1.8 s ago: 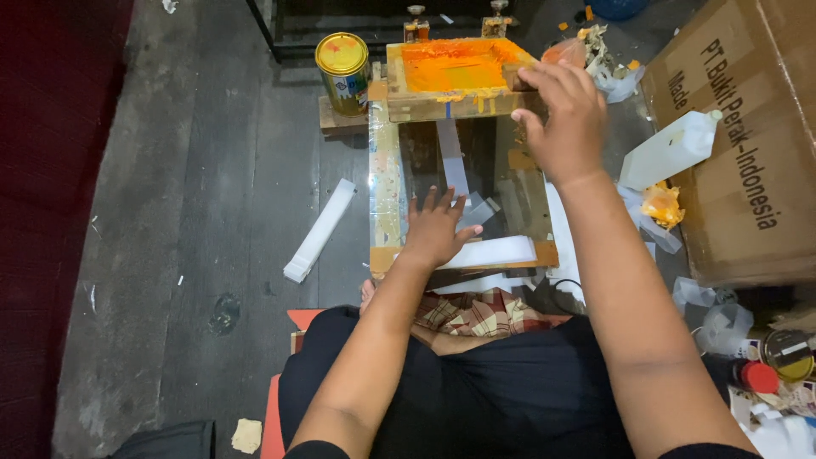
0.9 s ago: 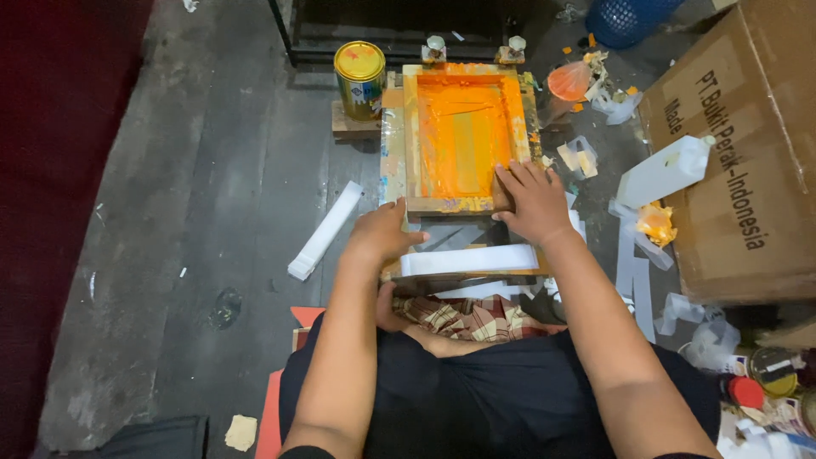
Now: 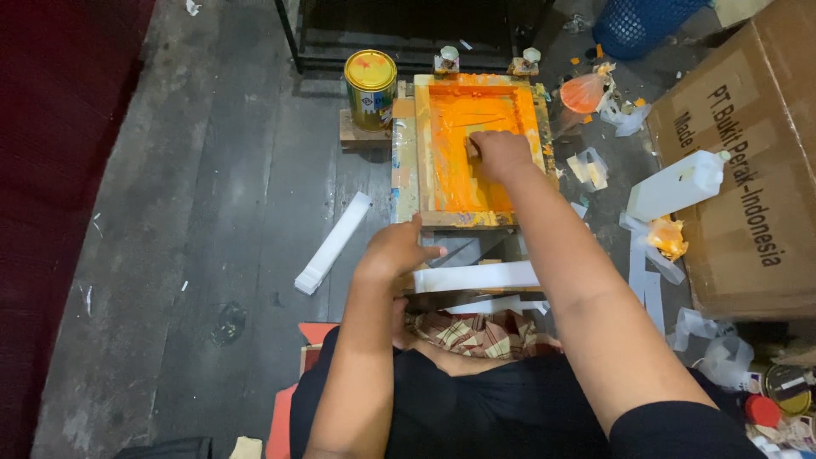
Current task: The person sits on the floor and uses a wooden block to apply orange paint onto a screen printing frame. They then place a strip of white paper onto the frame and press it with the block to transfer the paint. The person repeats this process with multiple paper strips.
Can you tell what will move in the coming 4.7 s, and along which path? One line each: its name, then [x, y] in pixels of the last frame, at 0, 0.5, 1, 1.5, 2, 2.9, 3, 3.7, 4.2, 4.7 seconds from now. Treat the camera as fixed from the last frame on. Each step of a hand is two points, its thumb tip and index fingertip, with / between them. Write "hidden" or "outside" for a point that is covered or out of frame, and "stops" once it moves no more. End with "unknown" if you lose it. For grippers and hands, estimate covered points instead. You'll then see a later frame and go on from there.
wooden squeegee block: [482, 148] [487, 180] [495, 176] [486, 167] [498, 210] [499, 205] [497, 207] [487, 152] [488, 185] [492, 169]
left hand: [445, 254]/[417, 220] [445, 253]/[416, 220] [443, 253]/[416, 221] [442, 249]/[415, 219] [439, 252]/[417, 222] [443, 246]/[413, 225] [443, 247]/[414, 226] [442, 232]/[413, 216] [432, 227]/[407, 212] [432, 229]/[408, 215]
right hand: [486, 161]/[471, 142] [494, 184]/[477, 179] [501, 177]/[484, 176] [492, 178]/[474, 157] [502, 215]/[483, 199] [500, 224]/[483, 189] [497, 220]/[483, 191] [484, 155]/[482, 152] [488, 196]/[485, 195] [490, 177]/[491, 177]

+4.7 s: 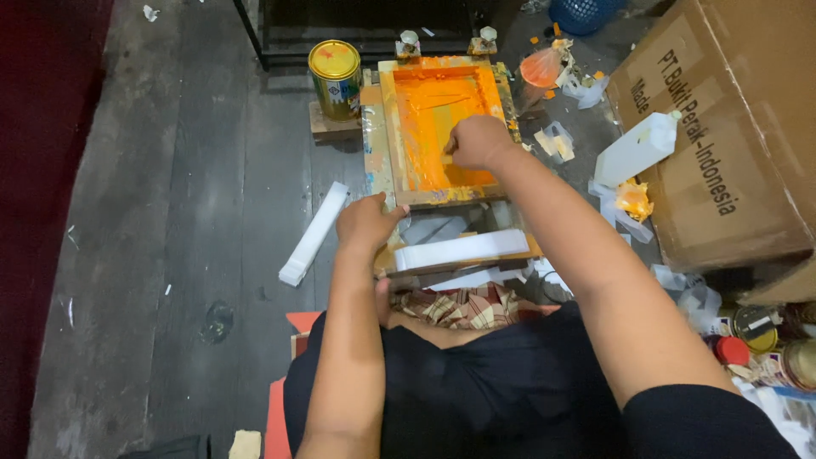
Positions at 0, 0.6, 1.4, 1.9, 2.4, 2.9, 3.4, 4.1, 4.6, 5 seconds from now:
wooden squeegee block: [459, 147] [449, 141] [458, 139] [450, 133] [464, 174] [449, 123] [459, 175] [508, 190] [504, 185] [508, 177]
left hand: [404, 208]/[381, 198] [405, 204]/[379, 194] [402, 208]/[380, 196] [402, 202]/[379, 192] [401, 205]/[379, 194] [400, 203]/[379, 192] [403, 204]/[381, 194] [407, 217]/[390, 209] [406, 222]/[393, 217] [404, 225]/[392, 215]
right hand: [457, 155]/[459, 154] [451, 165]/[444, 131] [461, 145]/[460, 147] [453, 150]/[439, 119] [466, 169]/[472, 180] [457, 137]/[444, 122] [464, 184]/[450, 170] [517, 207]/[504, 169] [498, 206]/[495, 165] [504, 189]/[502, 169]

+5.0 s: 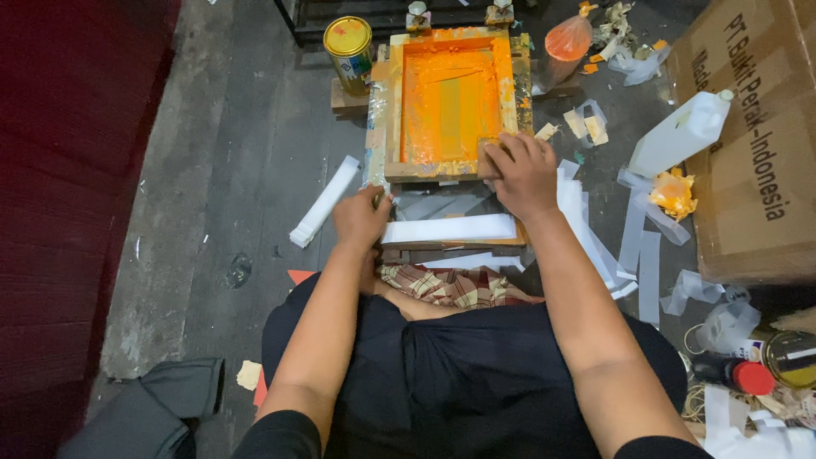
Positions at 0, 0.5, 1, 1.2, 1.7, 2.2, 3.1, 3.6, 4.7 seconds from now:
wooden screen printing frame with orange paint: [451, 102] [452, 78] [450, 78] [449, 82] [448, 103] stops
wooden squeegee block: [495, 158] [508, 105] [506, 108] [502, 116] [495, 158] stops
translucent white paper strip: hidden [449, 158] [449, 153] [441, 165] [423, 206] [428, 200] [434, 209] [433, 216] [411, 222]
left hand: [387, 198]/[380, 189] [457, 195]/[448, 152] [438, 193]/[443, 183] [417, 206]/[424, 191] [362, 207]/[369, 199] [370, 203]/[376, 194] [381, 217]/[383, 200] [381, 221]/[377, 204] [403, 221]/[407, 205]
right hand: [491, 171]/[488, 150] [497, 132]/[515, 91] [494, 135]/[512, 93] [494, 143]/[508, 100] [489, 178]/[480, 140] [480, 201]/[489, 134] [481, 220]/[480, 209] [488, 227]/[487, 213] [471, 230]/[469, 215]

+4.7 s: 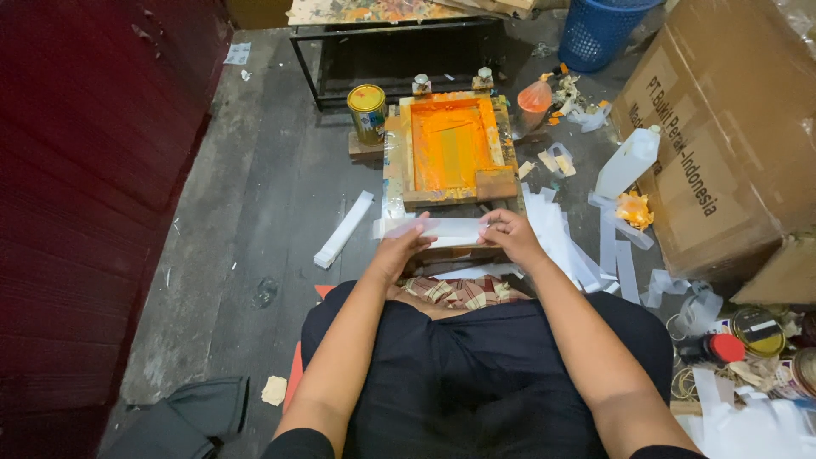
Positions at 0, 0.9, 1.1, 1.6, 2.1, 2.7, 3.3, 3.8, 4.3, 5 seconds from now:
translucent white paper strip: [431, 228] [445, 217] [451, 213] [452, 212] [461, 214] [490, 229] [499, 234] [488, 226] [477, 222] [460, 214]
left hand: [426, 225]/[426, 216] [407, 210]/[412, 204] [399, 209]/[403, 204] [403, 213]/[400, 209] [408, 215]/[405, 211] [438, 234]/[432, 225] [446, 248]/[443, 236] [439, 239]/[436, 228] [429, 234]/[429, 224] [412, 228]/[413, 219]
right hand: [482, 232]/[478, 220] [491, 220]/[489, 211] [501, 213]/[500, 204] [495, 209]/[489, 201] [497, 204]/[489, 195] [462, 233]/[457, 218] [448, 246]/[445, 235] [463, 231]/[460, 222] [479, 220]/[480, 212] [507, 197]/[507, 192]

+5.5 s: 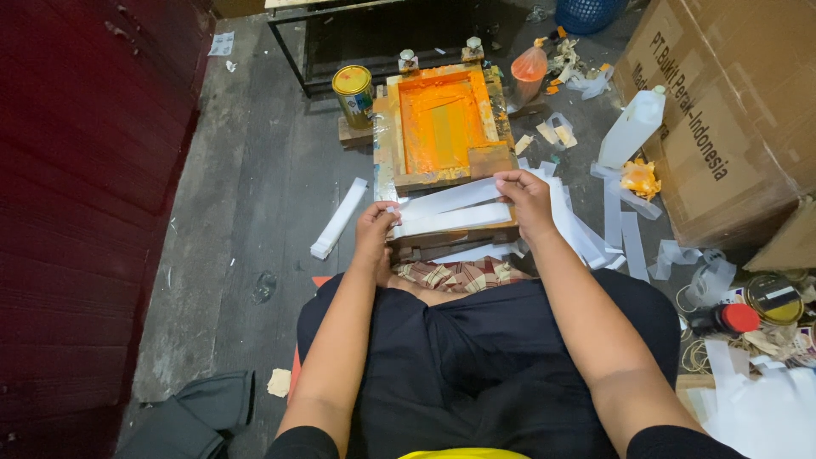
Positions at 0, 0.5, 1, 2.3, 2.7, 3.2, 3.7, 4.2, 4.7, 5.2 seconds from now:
translucent white paper strip: [447, 199] [449, 199] [449, 198] [446, 194] [446, 193] [447, 195] [451, 195] [460, 197] [462, 193] [484, 205]
left hand: [399, 214]/[397, 204] [398, 213]/[396, 202] [399, 212]/[395, 203] [391, 216]/[394, 199] [391, 218]/[396, 198] [398, 208]/[393, 195] [401, 211]/[394, 198] [411, 212]/[405, 200] [409, 210]/[404, 196] [431, 227]/[428, 206]
right hand: [498, 182]/[497, 174] [499, 182]/[498, 174] [500, 183]/[498, 176] [507, 185]/[498, 180] [490, 188]/[496, 180] [491, 193]/[498, 177] [494, 192]/[500, 169] [476, 199]/[478, 196] [483, 186]/[478, 171] [450, 210]/[443, 195]

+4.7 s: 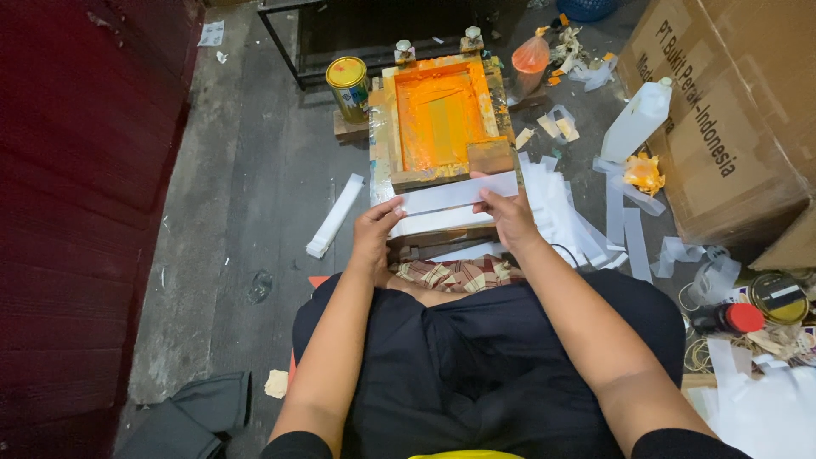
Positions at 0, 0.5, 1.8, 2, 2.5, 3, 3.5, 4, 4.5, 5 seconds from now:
translucent white paper strip: [458, 194] [480, 206] [444, 175] [434, 170] [425, 176] [425, 177] [411, 206] [404, 211] [387, 215] [395, 212]
left hand: [403, 211]/[398, 196] [426, 228]/[423, 207] [395, 184]/[386, 182] [389, 179]/[378, 177] [378, 181]/[364, 178] [398, 195]/[402, 194] [424, 201]/[426, 207] [442, 212]/[426, 209] [445, 210]/[422, 215] [433, 209]/[419, 213]
right hand: [479, 187]/[474, 171] [445, 211]/[439, 195] [474, 161]/[468, 153] [479, 156]/[476, 148] [478, 165]/[474, 156] [481, 165]/[478, 158] [459, 198]/[456, 186] [452, 205]/[448, 193] [442, 211]/[441, 204] [446, 208]/[442, 196]

